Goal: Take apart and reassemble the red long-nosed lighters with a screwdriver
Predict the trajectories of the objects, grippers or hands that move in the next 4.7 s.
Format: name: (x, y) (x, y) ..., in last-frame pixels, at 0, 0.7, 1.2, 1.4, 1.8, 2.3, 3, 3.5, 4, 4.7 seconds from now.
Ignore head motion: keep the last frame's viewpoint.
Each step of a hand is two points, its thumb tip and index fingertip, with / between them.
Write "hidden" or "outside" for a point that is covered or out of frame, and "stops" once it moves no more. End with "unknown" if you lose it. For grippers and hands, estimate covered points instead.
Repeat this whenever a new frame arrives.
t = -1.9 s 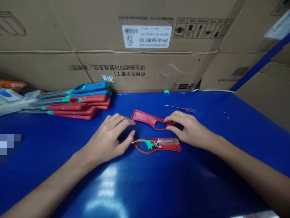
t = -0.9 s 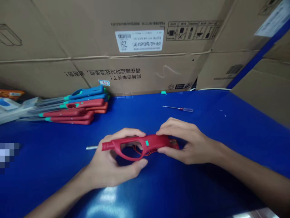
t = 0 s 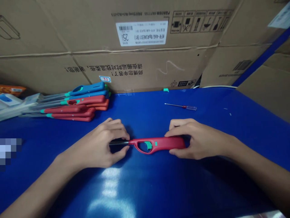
red lighter casing half: (157, 144) (156, 144) (156, 143) (156, 144) (156, 143) (156, 143) (157, 143) (155, 130) stops
left hand: (128, 145)/(130, 144) (129, 144)/(132, 144) (131, 145)/(134, 145) (131, 146)/(134, 146) (131, 145)/(132, 146) (131, 146)/(132, 146) (134, 146)/(133, 148) (131, 136)/(132, 140) stops
right hand: (174, 151)/(168, 146) (171, 151)/(165, 146) (172, 150)/(166, 145) (172, 150)/(166, 144) (170, 149)/(165, 144) (171, 150)/(166, 144) (171, 149)/(167, 143) (170, 133)/(164, 136) (170, 128)/(162, 130) (169, 130)/(163, 133)

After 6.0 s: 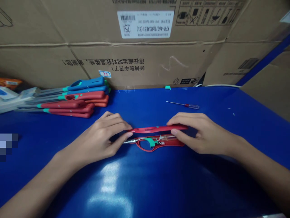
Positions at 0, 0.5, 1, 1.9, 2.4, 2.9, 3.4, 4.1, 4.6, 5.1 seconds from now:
red lighter casing half: (157, 129) (158, 140) (158, 141) (162, 141) (162, 141) (155, 129) (152, 127) (151, 130) (152, 133) (153, 122)
red long-nosed lighter body: (155, 142) (154, 143) (154, 143) (157, 144) (157, 143) (151, 132) (149, 129) (149, 132) (150, 134) (148, 123)
left hand: (131, 134)/(133, 133) (132, 141)/(133, 141) (132, 142)/(133, 141) (136, 144)/(135, 147) (138, 143)/(136, 148) (132, 134)/(133, 134) (134, 132)/(130, 134) (143, 135)/(145, 125) (139, 134)/(143, 134) (128, 129)/(136, 128)
right hand: (174, 132)/(168, 129) (177, 145)/(169, 141) (176, 146)/(167, 141) (181, 147)/(176, 142) (177, 143)/(173, 145) (166, 136)/(157, 126) (169, 127)/(163, 129) (162, 136)/(157, 133) (157, 140)/(153, 128) (165, 123)/(167, 136)

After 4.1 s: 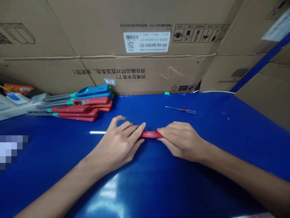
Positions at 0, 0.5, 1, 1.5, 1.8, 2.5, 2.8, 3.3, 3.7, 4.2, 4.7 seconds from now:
red lighter casing half: (152, 133) (153, 136) (153, 126) (151, 133) (151, 136) (148, 134) (150, 131) (150, 128) (155, 132) (160, 140) (158, 142)
red long-nosed lighter body: (150, 134) (151, 137) (149, 127) (147, 135) (147, 138) (145, 136) (147, 133) (147, 129) (152, 134) (156, 140) (155, 141)
left hand: (144, 138)/(146, 129) (141, 136)/(145, 137) (131, 132)/(138, 131) (139, 137)/(140, 130) (137, 138)/(139, 135) (136, 135)/(137, 134) (137, 135)/(137, 129) (131, 129)/(132, 132) (139, 136)/(140, 131) (134, 132)/(140, 134) (137, 131)/(140, 134)
right hand: (161, 138)/(157, 135) (157, 142)/(154, 131) (164, 127)/(166, 138) (162, 142)/(160, 139) (160, 145)/(156, 132) (161, 145)/(158, 127) (166, 134)/(164, 131) (166, 131)/(162, 125) (163, 139)/(158, 132) (165, 153)/(150, 135) (162, 150)/(152, 143)

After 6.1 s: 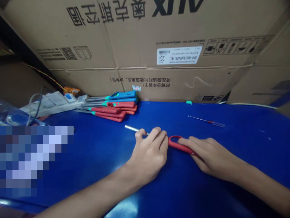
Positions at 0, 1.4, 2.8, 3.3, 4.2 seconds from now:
red lighter casing half: (182, 145) (194, 143) (188, 143) (184, 142) (180, 139)
red long-nosed lighter body: (179, 145) (189, 146) (184, 145) (180, 143) (176, 140)
left hand: (162, 140)/(167, 139) (174, 160)/(179, 146) (167, 155)/(172, 146) (164, 145)/(169, 143) (162, 135)/(164, 137)
right hand: (191, 149)/(176, 142) (197, 144)/(183, 145) (193, 144)/(182, 144) (190, 143)/(177, 139) (191, 145)/(188, 144)

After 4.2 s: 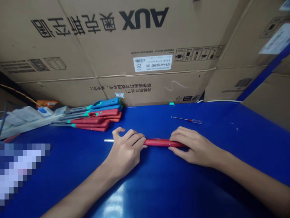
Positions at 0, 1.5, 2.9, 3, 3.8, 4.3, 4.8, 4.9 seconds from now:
red lighter casing half: (162, 142) (162, 150) (163, 153) (163, 155) hidden hidden hidden hidden
red long-nosed lighter body: (159, 143) (159, 152) (159, 151) (159, 152) (151, 158) (149, 160) (147, 154) (147, 154)
tiny silver screw: (232, 123) (232, 123) (232, 122) (231, 122) (192, 127) (165, 149) (163, 152) (162, 151)
left hand: (144, 140)/(147, 142) (151, 150)/(154, 151) (148, 149)/(156, 147) (148, 149)/(157, 147) (150, 155)/(139, 160) (161, 166)/(157, 159) (159, 159)/(153, 153) (159, 159)/(152, 153)
right hand: (172, 146)/(170, 145) (164, 155)/(164, 154) (236, 122)/(235, 122) (235, 123)/(233, 123) (193, 132)/(192, 131) (166, 151)/(165, 149) (168, 154)/(163, 158) (167, 155)/(161, 157)

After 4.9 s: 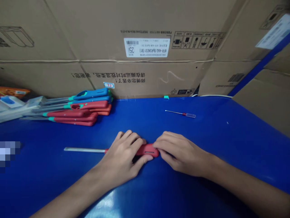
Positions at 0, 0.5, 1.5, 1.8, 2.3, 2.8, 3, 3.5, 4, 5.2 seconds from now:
small purple-handled screwdriver: (184, 114) (184, 114) (184, 114) (184, 114) (178, 119) (168, 126) (178, 122) (171, 130) (173, 128) (171, 132)
left hand: (151, 155)/(145, 149) (152, 155)/(145, 149) (153, 155)/(145, 149) (151, 155)/(145, 147) (149, 157)/(156, 151) (150, 158)/(156, 153) (150, 158)/(155, 154) (150, 159)/(156, 154) stops
right hand: (160, 150)/(153, 153) (160, 150)/(153, 149) (158, 152)/(154, 152) (164, 138)/(160, 136) (182, 123)/(177, 119) (171, 126)/(168, 117) (177, 120)/(179, 110) (170, 133)/(168, 113) (171, 132)/(173, 119) (168, 138)/(169, 123)

